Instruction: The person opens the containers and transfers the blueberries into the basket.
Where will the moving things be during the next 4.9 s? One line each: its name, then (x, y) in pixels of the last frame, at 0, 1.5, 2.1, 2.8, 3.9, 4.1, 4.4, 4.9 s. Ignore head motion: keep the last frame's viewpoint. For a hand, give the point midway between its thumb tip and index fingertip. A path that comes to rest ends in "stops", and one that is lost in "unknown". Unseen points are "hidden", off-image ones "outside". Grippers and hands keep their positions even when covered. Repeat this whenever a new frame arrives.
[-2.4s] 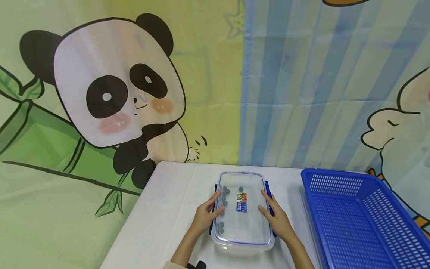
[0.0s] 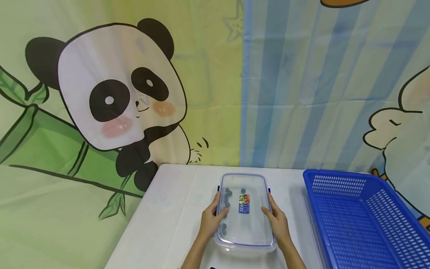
clear lid with blue rim and label: (245, 209) (223, 196) (174, 202) (175, 210) stops
left hand: (221, 202) (200, 188) (153, 197) (157, 203) (159, 205) (159, 206) (155, 201) (206, 193)
right hand: (265, 200) (247, 186) (197, 193) (195, 204) (195, 206) (195, 207) (186, 206) (252, 195)

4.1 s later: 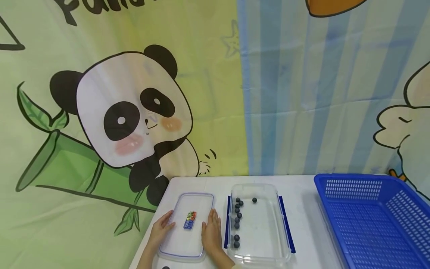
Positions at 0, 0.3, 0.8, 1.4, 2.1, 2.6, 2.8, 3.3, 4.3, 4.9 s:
left hand: (171, 218) (167, 214) (216, 203) (236, 212) stops
right hand: (206, 218) (197, 217) (262, 202) (286, 216) (289, 216) (252, 223) (247, 232) (244, 243) (242, 246) (243, 240)

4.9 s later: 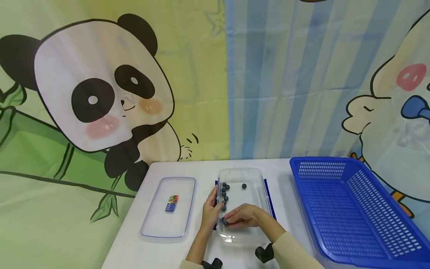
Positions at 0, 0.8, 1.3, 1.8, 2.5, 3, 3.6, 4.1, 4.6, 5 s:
blueberry: (225, 222) (286, 193) (327, 189) (335, 203) (320, 196) (320, 196) hidden hidden hidden hidden
right hand: (225, 220) (288, 195) (334, 192) (339, 206) (342, 208) (325, 182) (234, 200) (225, 210) (225, 216) (226, 219)

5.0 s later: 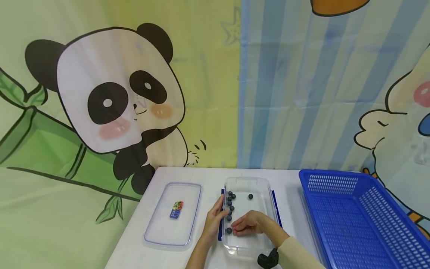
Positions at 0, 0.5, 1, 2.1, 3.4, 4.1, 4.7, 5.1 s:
blueberry: (228, 231) (228, 231) (228, 229) (332, 209) hidden hidden hidden hidden
right hand: (232, 229) (229, 231) (228, 228) (335, 208) (327, 199) (237, 198) (233, 210) (232, 216)

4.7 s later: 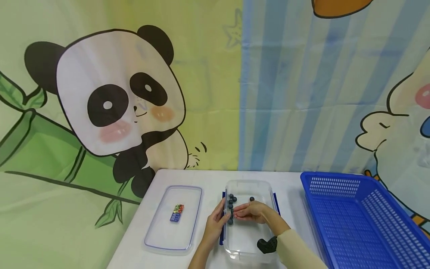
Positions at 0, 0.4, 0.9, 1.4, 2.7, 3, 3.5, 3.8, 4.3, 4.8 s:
blueberry: (230, 221) (230, 221) (230, 222) (232, 219) (339, 211) (349, 221) hidden hidden hidden hidden
right hand: (234, 213) (234, 219) (231, 221) (231, 218) (343, 211) (354, 222) (353, 217) (322, 197) (249, 192) (233, 198)

